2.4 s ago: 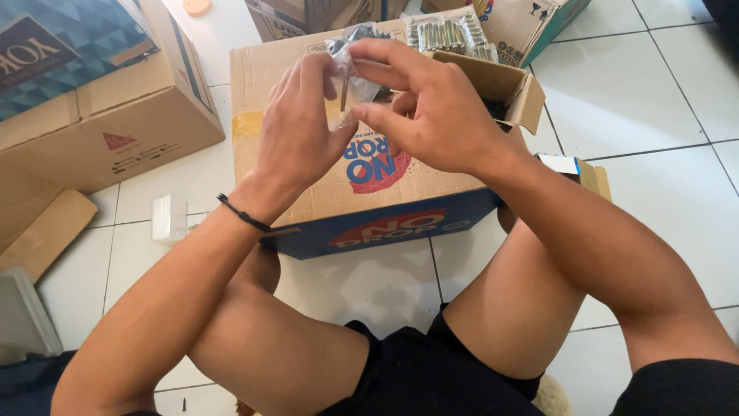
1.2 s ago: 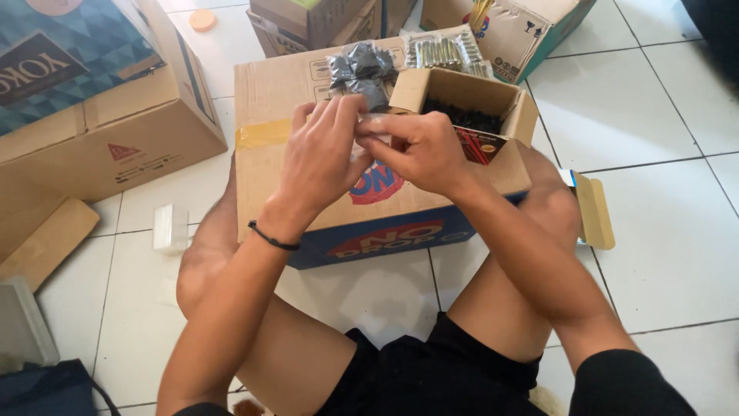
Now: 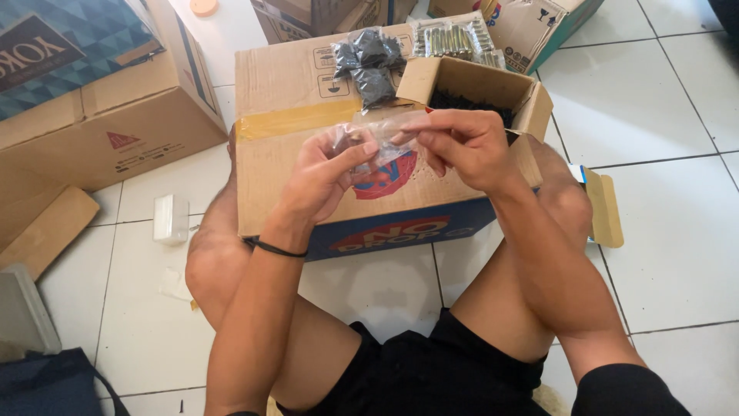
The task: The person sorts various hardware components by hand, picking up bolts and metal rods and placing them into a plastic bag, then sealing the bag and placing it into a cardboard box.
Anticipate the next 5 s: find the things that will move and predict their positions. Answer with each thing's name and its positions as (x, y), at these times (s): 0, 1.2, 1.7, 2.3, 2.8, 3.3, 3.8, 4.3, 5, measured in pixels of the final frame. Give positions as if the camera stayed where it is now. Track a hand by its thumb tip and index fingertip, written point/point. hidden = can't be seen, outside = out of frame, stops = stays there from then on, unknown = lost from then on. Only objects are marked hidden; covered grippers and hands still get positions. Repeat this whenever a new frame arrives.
clear plastic bag: (379, 133) (383, 145) (371, 128) (371, 124) (380, 120) (399, 120) (396, 121) (393, 115) (338, 69)
brass bolt: (349, 148) (350, 162) (327, 145) (339, 140) (348, 138) (359, 139) (353, 141) (347, 136) (307, 107)
brass bolt: hidden hidden hidden hidden hidden hidden (602, 177) (622, 89) (385, 150)
left hand: (367, 145)/(372, 141) (349, 144)/(359, 135) (325, 136)/(332, 129) (320, 127)/(336, 124) (329, 126)/(346, 122) (340, 124)/(355, 120) (337, 128)/(350, 125) (334, 126)/(348, 119) (291, 100)/(301, 94)
right hand: (422, 140)/(410, 133) (432, 143)/(411, 137) (626, 103)/(611, 101) (537, 195)/(543, 194) (548, 184)/(550, 187) (553, 178)/(546, 180) (594, 180)/(601, 170) (651, 72)/(678, 59) (384, 153)/(379, 134)

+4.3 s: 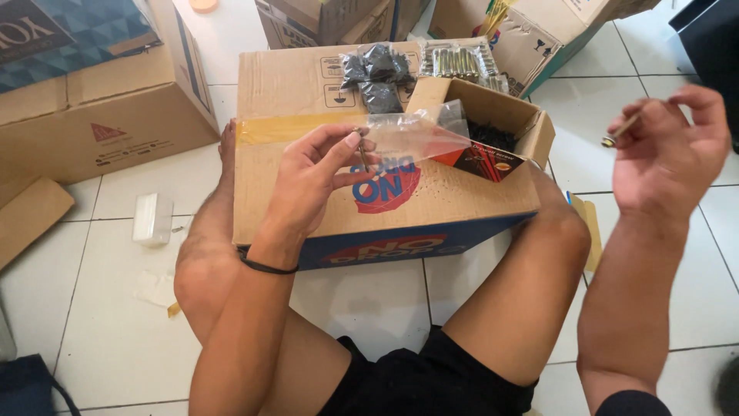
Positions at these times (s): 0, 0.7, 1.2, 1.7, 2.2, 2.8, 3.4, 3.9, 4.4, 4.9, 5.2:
clear plastic bag: (410, 135) (358, 85) (395, 111) (398, 121) (407, 151) (409, 172) (419, 163) (418, 165) (420, 161) (428, 162) (425, 164)
brass bolt: (363, 151) (323, 119) (349, 132) (355, 143) (374, 152) (382, 170) (379, 173) (378, 169) (378, 165) (386, 179) (385, 181)
brass bolt: (622, 128) (397, 167) (466, 114) (438, 116) (410, 161) (399, 168) (400, 163) (394, 165) (387, 167) (394, 177) (392, 182)
left hand: (352, 141)/(364, 135) (309, 111)/(317, 106) (330, 120)/(340, 113) (346, 131)/(354, 123) (368, 145)/(375, 135) (394, 178)/(384, 159) (396, 171)/(395, 165) (399, 175)/(398, 167) (390, 165)/(388, 152) (394, 168)/(395, 143) (389, 166)/(390, 155)
right hand: (650, 116)/(674, 106) (395, 170)/(392, 152) (461, 130)/(464, 117) (457, 156)/(449, 114) (447, 181)/(420, 152) (429, 187)/(403, 166) (446, 154)/(418, 150) (461, 155)/(420, 151) (465, 149)/(423, 141) (472, 144)/(429, 145) (468, 154)/(426, 154)

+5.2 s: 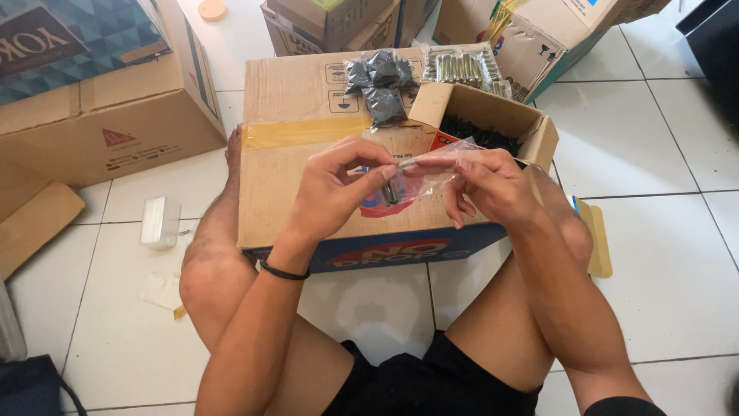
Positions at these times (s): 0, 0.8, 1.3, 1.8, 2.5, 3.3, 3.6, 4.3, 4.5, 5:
clear plastic bag: (425, 170) (419, 165) (425, 159) (405, 140) (409, 146) (415, 151) (414, 151) (397, 132) stops
brass bolt: hidden hidden hidden hidden hidden hidden (613, 179) (471, 119) (482, 111) (449, 131)
left hand: (389, 172)/(390, 161) (386, 172)/(384, 166) (385, 172)/(384, 159) (359, 156)/(364, 141) (361, 157)/(366, 144) (364, 162)/(370, 147) (365, 160)/(372, 149) (353, 152)/(356, 138) (359, 152)/(362, 138) (363, 152)/(365, 139)
right hand: (466, 160)/(425, 160) (464, 157)/(423, 147) (484, 153)/(446, 147) (577, 216)/(578, 215) (567, 233)/(568, 230) (579, 224)/(580, 219) (602, 188)/(605, 177) (489, 113)/(489, 100) (492, 109)/(499, 90) (489, 121)/(476, 107)

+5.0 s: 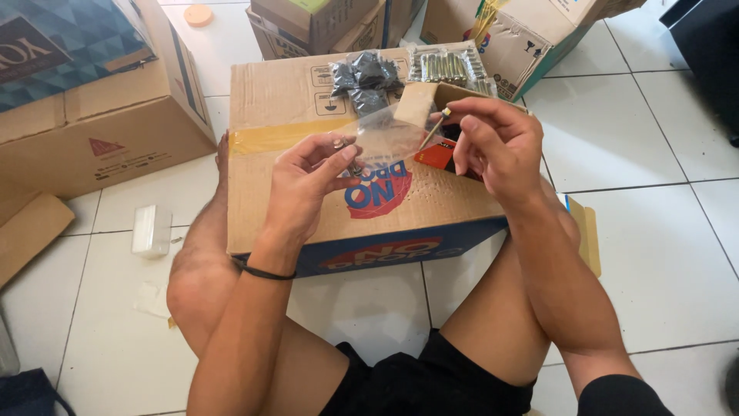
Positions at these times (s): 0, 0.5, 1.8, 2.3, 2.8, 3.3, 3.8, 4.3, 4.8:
clear plastic bag: (386, 135) (395, 154) (399, 174) (403, 171) (410, 169) (410, 164) (411, 169) (414, 166) (407, 162)
brass bolt: (434, 131) (401, 162) (383, 172) (375, 173) (379, 174) (384, 178) (378, 173) (376, 179) hidden
left hand: (348, 154)/(351, 141) (359, 160)/(361, 147) (383, 181)/(373, 163) (378, 184)/(374, 166) (379, 175)/(380, 164) (384, 190)/(385, 166) (381, 181)/(388, 170) (378, 184)/(387, 173) (368, 178)/(372, 167)
right hand: (473, 120)/(461, 106) (444, 166)/(424, 139) (416, 205)/(393, 159) (431, 175)/(404, 161) (449, 167)/(414, 162) (462, 148)/(425, 150) (454, 161)/(423, 159) (474, 158)/(451, 154) (589, 216)/(580, 219)

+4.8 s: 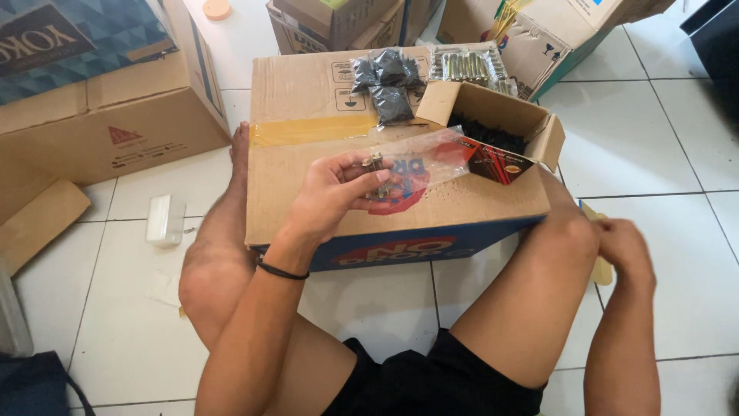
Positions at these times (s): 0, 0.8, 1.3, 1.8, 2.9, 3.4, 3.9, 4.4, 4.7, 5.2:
clear plastic bag: (420, 159) (418, 158) (421, 162) (421, 163) (381, 116) (399, 144) (408, 150) (402, 146) stops
brass bolt: hidden hidden hidden hidden (426, 162) (469, 134) (475, 132) (481, 131) (481, 118) (466, 115)
left hand: (380, 175)/(384, 164) (379, 173)/(384, 161) (379, 175)/(382, 165) (381, 176)/(386, 163) (346, 147)/(350, 136) (359, 158)/(363, 145) (368, 164)/(373, 152) (363, 160)/(368, 148) stops
right hand: (597, 218)/(588, 221) (533, 246)/(532, 244) (540, 221)/(542, 219) (561, 216)/(565, 212) (432, 164)/(440, 149) (479, 133)/(496, 121) (490, 126)/(511, 114) (480, 136)/(488, 114) (481, 128)/(484, 111) (472, 141)/(472, 119)

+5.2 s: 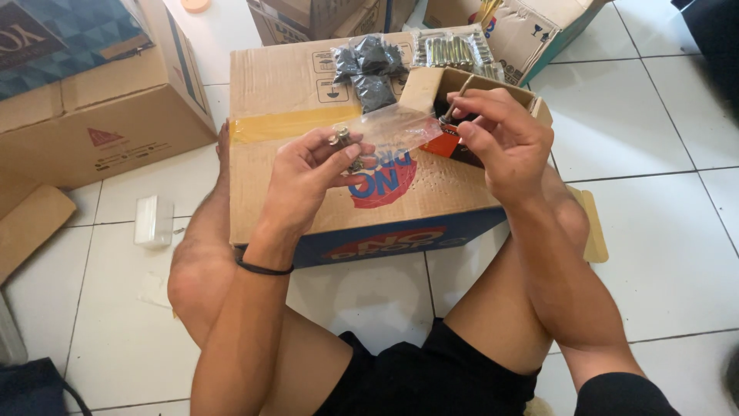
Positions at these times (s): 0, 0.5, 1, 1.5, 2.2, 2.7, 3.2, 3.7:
clear plastic bag: (390, 133) (385, 126) (379, 122) (391, 139) (395, 152) (394, 151) (398, 149) (401, 141)
brass bolt: (456, 99) (441, 103) (429, 107) (400, 146) (391, 153) (387, 147) (389, 154) (387, 156)
left hand: (352, 149)/(358, 137) (349, 147)/(353, 133) (344, 143)/(348, 128) (360, 153)/(363, 139) (382, 171)/(377, 155) (383, 157)/(379, 147) (379, 158)/(381, 148) (373, 155)/(378, 146)
right hand: (463, 126)/(462, 104) (454, 138)/(446, 109) (442, 149)/(437, 108) (435, 148)/(414, 138) (416, 168)/(406, 153) (413, 151)/(400, 143) (424, 148)/(411, 144) (406, 166)/(414, 154)

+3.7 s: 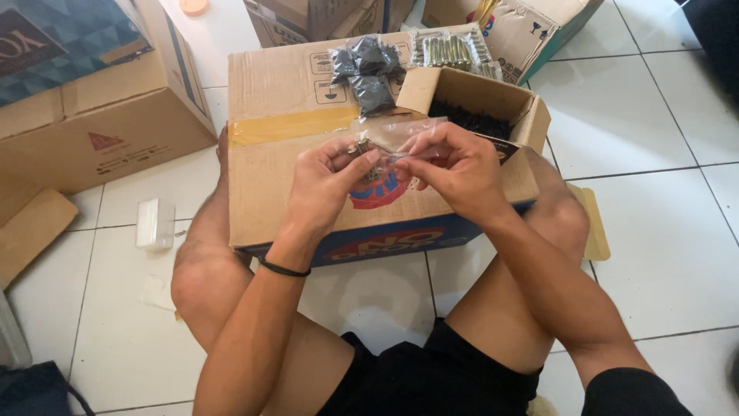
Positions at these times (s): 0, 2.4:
clear plastic bag: (398, 141) (351, 101)
brass bolt: (385, 156) (313, 119)
left hand: (370, 156)/(376, 146) (300, 126)/(300, 115)

